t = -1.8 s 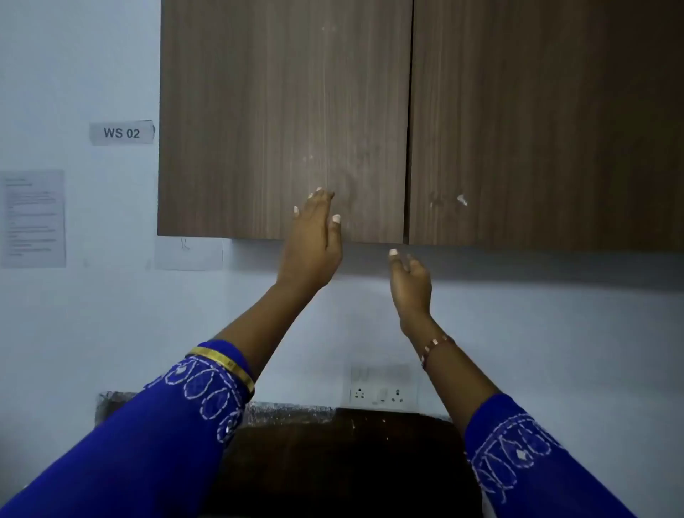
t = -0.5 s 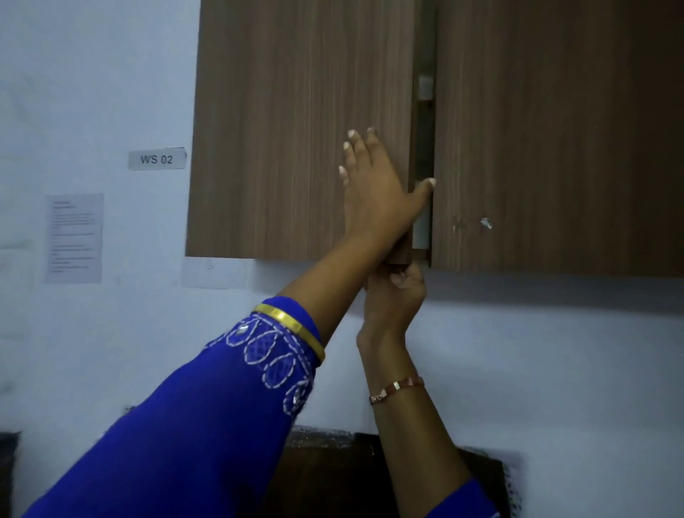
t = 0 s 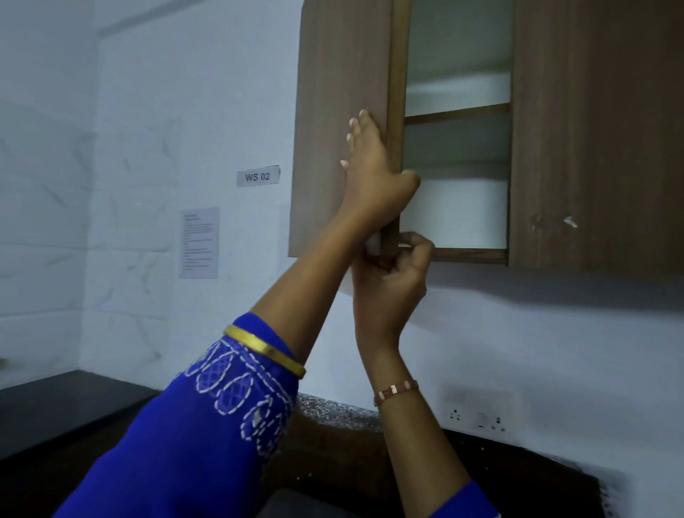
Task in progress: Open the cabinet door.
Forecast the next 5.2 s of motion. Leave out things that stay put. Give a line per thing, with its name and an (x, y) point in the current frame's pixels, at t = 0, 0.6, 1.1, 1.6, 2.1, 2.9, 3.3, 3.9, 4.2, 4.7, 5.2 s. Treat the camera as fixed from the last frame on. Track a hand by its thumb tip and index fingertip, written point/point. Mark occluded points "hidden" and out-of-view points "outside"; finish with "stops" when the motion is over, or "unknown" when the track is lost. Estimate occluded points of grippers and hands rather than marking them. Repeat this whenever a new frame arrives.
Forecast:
left wooden cabinet door: (342, 123) (178, 107) (137, 123) (135, 147) (135, 147) (135, 147) hidden hidden hidden hidden hidden
right wooden cabinet door: (598, 133) (598, 133) (598, 133) (598, 133) (598, 133) (598, 133) (541, 194) (635, 164) outside outside hidden
left hand: (400, 179)/(354, 119) (134, 167)/(142, 119) (60, 172)/(60, 132) (78, 162)/(67, 99) (335, 202)/(332, 155) (496, 226)/(487, 201) (525, 208)/(517, 200) (620, 167)/(597, 159) outside unknown
right hand: (355, 244)/(390, 238) (119, 229)/(152, 204) (80, 249)/(102, 214) (132, 240)/(160, 211) (368, 259)/(382, 230) (519, 278)/(544, 223) (538, 262)/(546, 217) (614, 255)/(661, 188) outside outside unknown

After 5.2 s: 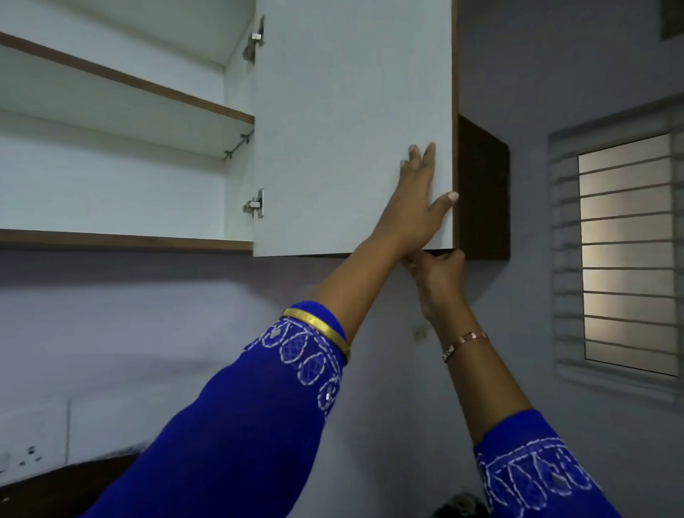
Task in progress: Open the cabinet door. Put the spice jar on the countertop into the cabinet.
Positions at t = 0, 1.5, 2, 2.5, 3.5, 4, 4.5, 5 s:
left hand: (453, 190)/(426, 143) outside unknown
right hand: (397, 245)/(411, 233) outside outside unknown

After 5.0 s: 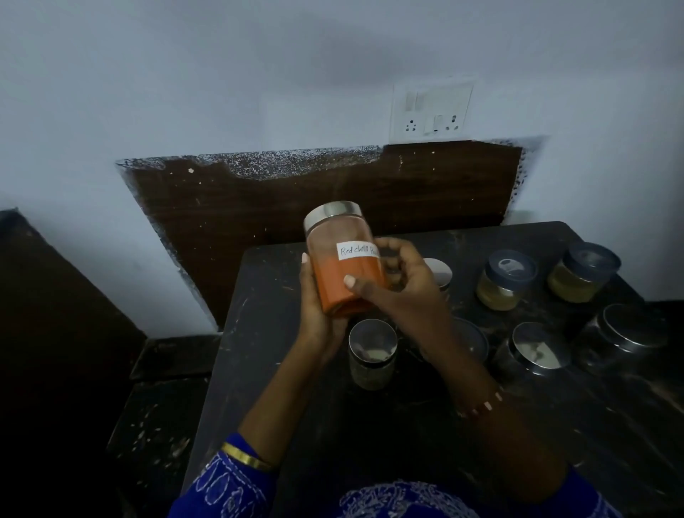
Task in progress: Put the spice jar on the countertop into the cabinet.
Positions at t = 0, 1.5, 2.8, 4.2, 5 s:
red chilli powder jar with steel lid: (345, 260) outside outside hidden hidden
fennel seed jar with steel lid: (372, 354) (372, 354) (372, 354) (372, 354) (378, 320)
left hand: (307, 257)/(352, 257) outside outside (340, 303)/(342, 285) (350, 308)/(384, 318)
right hand: (346, 274)/(370, 234) outside outside (353, 351)/(360, 298) (391, 292)/(387, 266)

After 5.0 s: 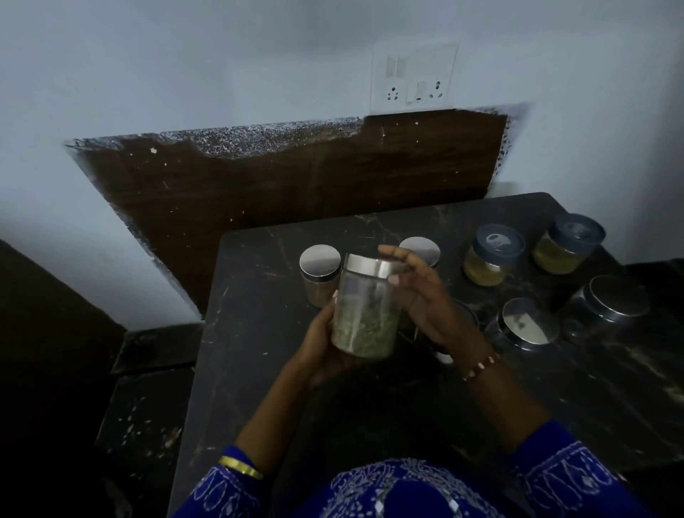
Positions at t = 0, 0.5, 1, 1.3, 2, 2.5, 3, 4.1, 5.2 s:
fennel seed jar with steel lid: (368, 307) (376, 265) (369, 208) outside hidden outside outside outside hidden
black pepper jar with grey lid: (457, 329) (457, 329) (457, 329) (457, 329) (457, 329) (457, 329) (457, 329) (457, 329) (432, 329)
left hand: (338, 295)/(374, 304) (340, 281)/(352, 275) (338, 218)/(339, 208) outside unknown
right hand: (381, 279)/(376, 251) (388, 266)/(374, 265) (379, 215)/(371, 203) outside unknown

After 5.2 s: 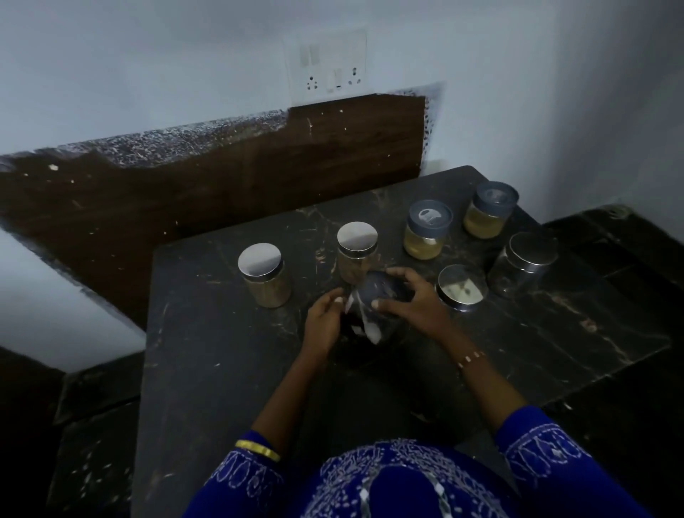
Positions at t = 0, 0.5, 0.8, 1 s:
black pepper jar with grey lid: (374, 308) (334, 283) (303, 277) (288, 279)
left hand: (339, 301)/(343, 292) (299, 274)/(336, 276) (286, 281)/(311, 272) (277, 281)/(298, 270)
right hand: (373, 304)/(384, 271) (369, 256)/(358, 237) (348, 265)/(346, 248) (336, 274)/(326, 266)

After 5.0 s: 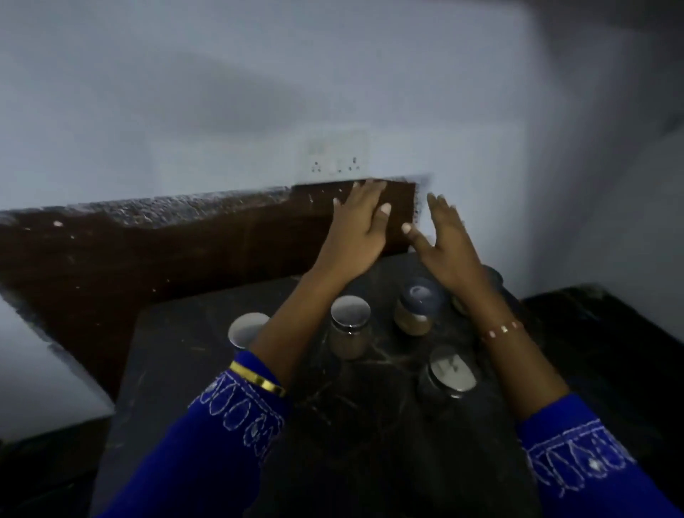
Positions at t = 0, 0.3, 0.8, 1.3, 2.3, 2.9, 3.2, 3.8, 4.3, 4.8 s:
cloves jar with steel lid: (447, 379) (447, 379) (456, 378) (479, 330) (481, 233) outside outside outside outside outside
left hand: (384, 205)/(382, 178) (405, 312)/(404, 290) (438, 373)/(437, 358) (424, 324)/(455, 336) (445, 249)/(435, 241) outside outside outside outside outside
right hand: (406, 224)/(431, 191) (419, 332)/(439, 311) (438, 390)/(460, 344) (490, 312)/(473, 294) (476, 242)/(464, 217) outside outside outside outside outside

